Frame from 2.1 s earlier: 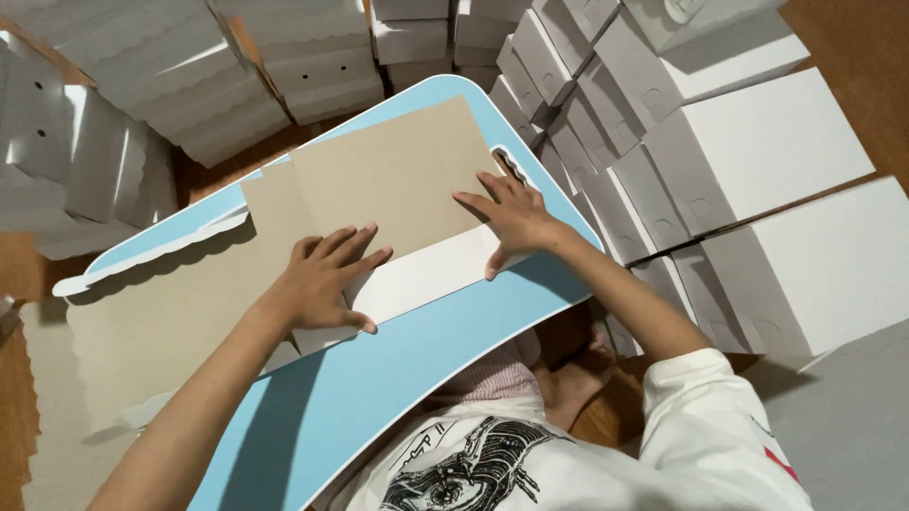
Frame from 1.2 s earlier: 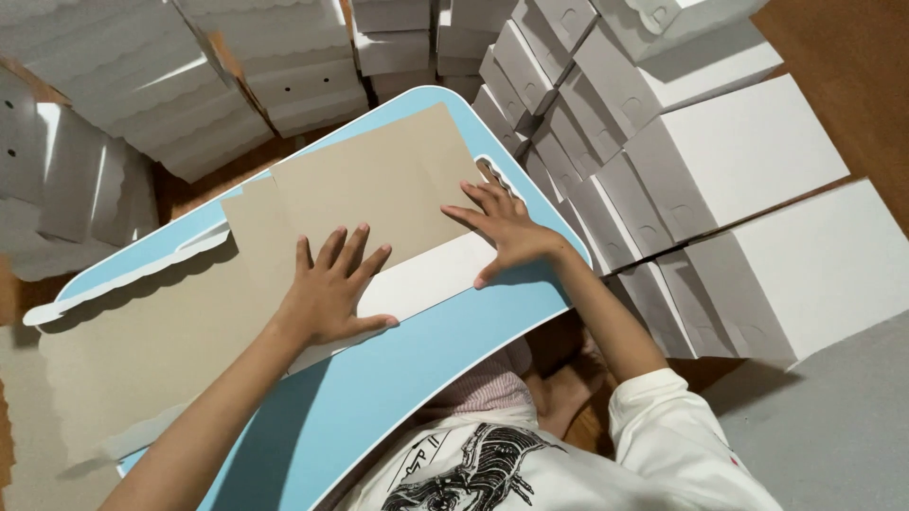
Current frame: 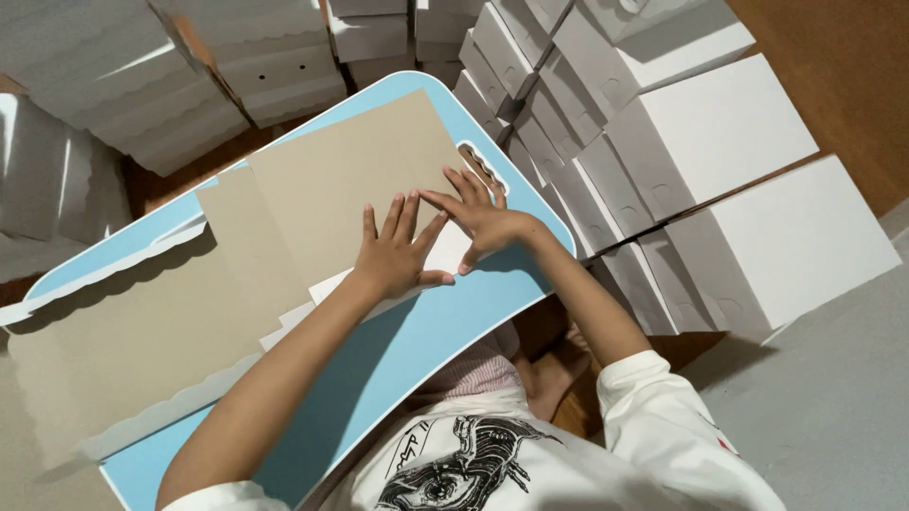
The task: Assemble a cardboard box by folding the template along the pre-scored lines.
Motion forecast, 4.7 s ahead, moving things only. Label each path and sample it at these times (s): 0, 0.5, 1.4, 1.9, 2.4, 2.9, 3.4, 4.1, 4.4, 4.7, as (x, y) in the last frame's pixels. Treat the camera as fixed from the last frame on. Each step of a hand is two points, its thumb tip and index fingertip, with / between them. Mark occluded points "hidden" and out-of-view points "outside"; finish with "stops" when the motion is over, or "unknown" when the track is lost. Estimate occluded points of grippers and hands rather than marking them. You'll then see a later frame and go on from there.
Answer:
flat cardboard box template: (263, 251) (261, 254) (260, 258) (250, 261) (250, 264) (247, 268) (248, 266) stops
left hand: (456, 275)/(445, 217) (403, 306)/(396, 242) (358, 342)/(373, 272) (351, 343)/(364, 294) (376, 321)/(371, 271) (341, 321)/(295, 256) (323, 319)/(265, 257) (379, 321)/(354, 267) (381, 316)/(354, 264) (404, 302)/(368, 252)
right hand: (462, 283)/(423, 192) (461, 283)/(421, 197) (453, 284)/(421, 210) (424, 295)/(415, 243) (402, 296)/(399, 240) (318, 315)/(297, 284) (304, 309)/(282, 284) (423, 226)/(414, 212) (455, 229)/(445, 216) (446, 231)/(432, 212)

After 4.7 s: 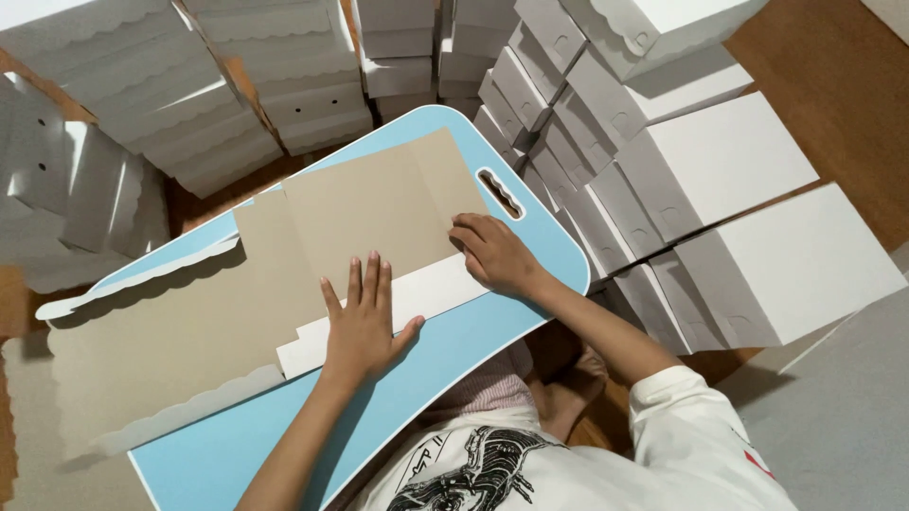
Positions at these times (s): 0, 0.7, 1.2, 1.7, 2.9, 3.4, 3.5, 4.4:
flat cardboard box template: (283, 271) (280, 268) (279, 267) (336, 241) (366, 252) (365, 254) (366, 254) (358, 254)
left hand: (423, 314)/(390, 267) (509, 294)/(476, 242) (421, 327)/(394, 281) (407, 312)/(371, 268) (401, 340)/(383, 282) stops
right hand: (464, 249)/(451, 231) (469, 235)/(456, 218) (438, 279)/(434, 239) (438, 383)/(468, 319) (437, 215)/(429, 182) (415, 251)/(418, 203) (404, 263)/(399, 215) (391, 283)/(387, 227)

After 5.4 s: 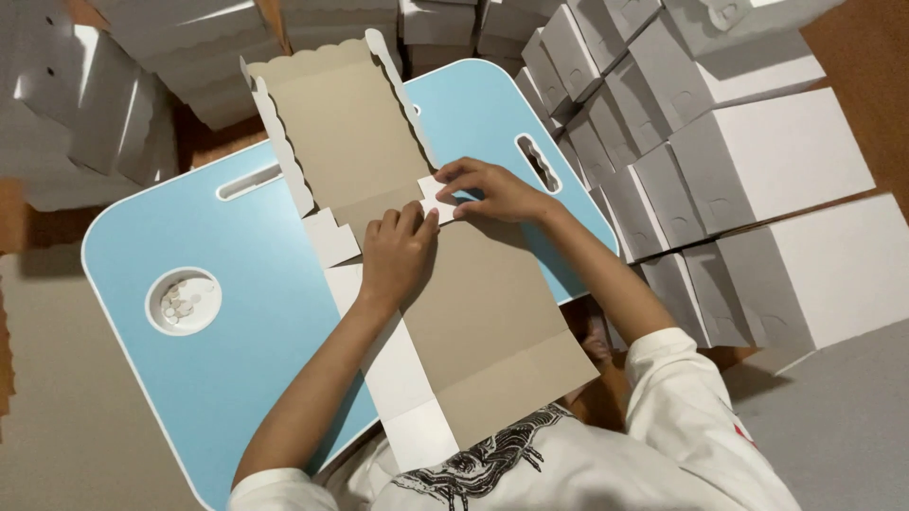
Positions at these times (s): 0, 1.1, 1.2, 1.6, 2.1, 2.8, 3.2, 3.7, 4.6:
flat cardboard box template: (386, 224) (383, 224) (382, 223) (379, 221) (378, 223) (374, 222) (371, 222) (372, 224) (363, 225)
left hand: (432, 228)/(433, 217) (430, 228)/(430, 215) (429, 227)/(427, 215) (444, 232)/(443, 212) (443, 234)/(440, 212) (441, 234)/(437, 212) (440, 234)/(434, 212) (439, 235)/(435, 213) (430, 247)/(447, 216)
right hand: (452, 218)/(438, 196) (456, 219)/(437, 162) (454, 218)/(434, 162) (457, 217)/(435, 167) (449, 211)/(433, 167) (441, 200)/(434, 174) (440, 195)/(434, 177) (439, 192)/(435, 172) (422, 179)/(415, 165)

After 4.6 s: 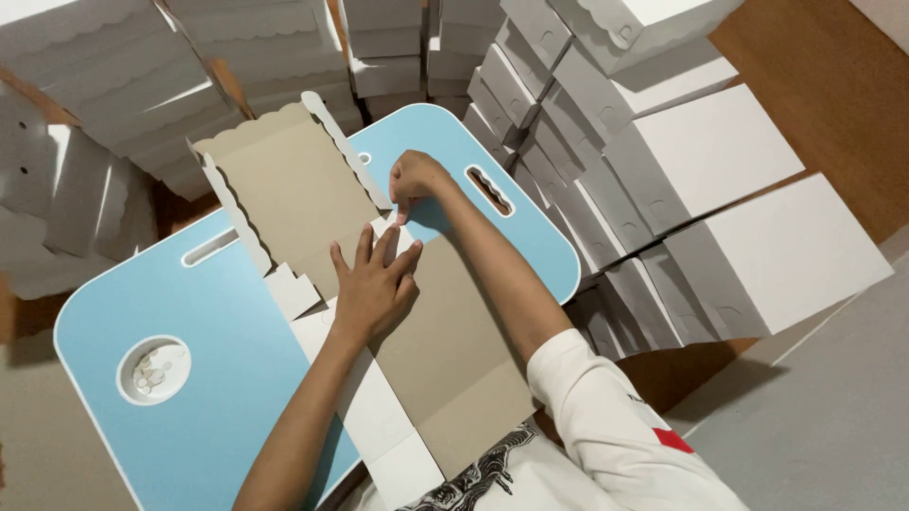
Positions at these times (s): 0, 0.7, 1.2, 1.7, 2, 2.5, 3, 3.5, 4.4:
left hand: (409, 276)/(423, 246) (408, 275)/(421, 245) (408, 275)/(421, 244) (410, 276)/(421, 245) (409, 271)/(418, 241) (418, 269)/(419, 244) (425, 260)/(419, 236) stops
right hand: (398, 215)/(390, 203) (397, 213)/(390, 200) (394, 211)/(392, 198) (391, 206)/(394, 195) (386, 207)/(399, 196) (392, 211)/(400, 195) (421, 228)/(445, 219) (451, 251)/(463, 203) (517, 231)/(479, 241)

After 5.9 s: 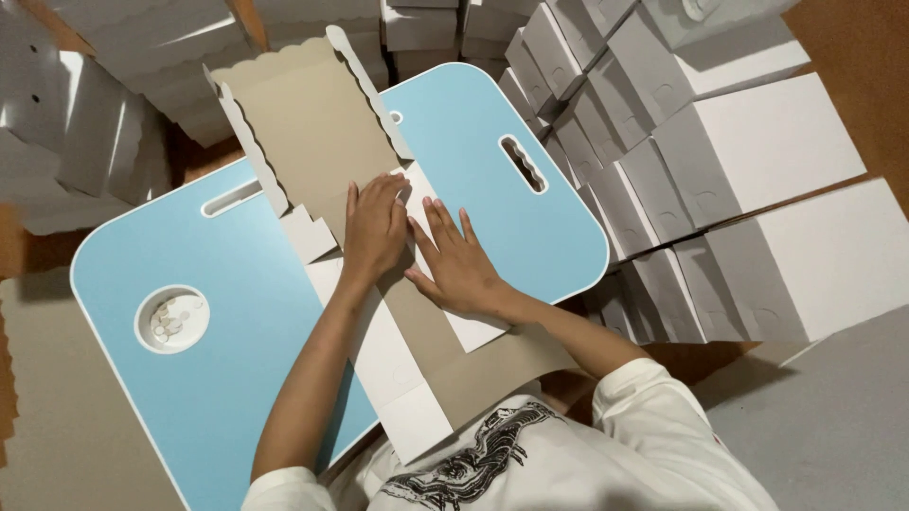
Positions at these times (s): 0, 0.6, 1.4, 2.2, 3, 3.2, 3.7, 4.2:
flat cardboard box template: (365, 209) (348, 190) (339, 199) (334, 194) stops
left hand: (398, 203)/(410, 184) (407, 179)/(400, 161) (442, 236)/(400, 163) stops
right hand: (406, 272)/(409, 221) (385, 258)/(397, 201) (421, 190)/(414, 174) (414, 188)/(407, 169) (425, 190)/(430, 176) (421, 192)/(439, 179) (426, 197)/(449, 188) (431, 211)/(449, 200)

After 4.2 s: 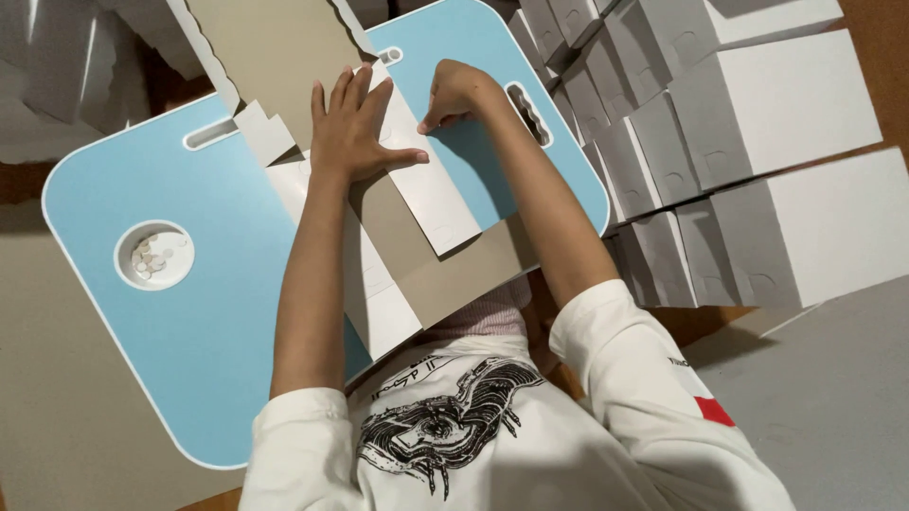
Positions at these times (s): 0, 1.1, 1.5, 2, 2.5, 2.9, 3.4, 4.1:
flat cardboard box template: (321, 105) (314, 102) (314, 105) (318, 108) (320, 111) (321, 109) (320, 108) (305, 87)
left hand: (429, 161)/(389, 87) (422, 159)/(383, 85) (423, 161)/(382, 83) (428, 162)/(386, 90) (429, 162)/(388, 91) (432, 162)/(388, 92) (430, 162)/(388, 86) (421, 128)/(376, 54)
right hand: (421, 136)/(440, 124) (422, 144)/(445, 139) (428, 152)/(449, 143) (445, 177)/(471, 168) (463, 203)/(489, 202) (473, 217)/(499, 210) (481, 232)/(507, 219) (506, 230)/(537, 174)

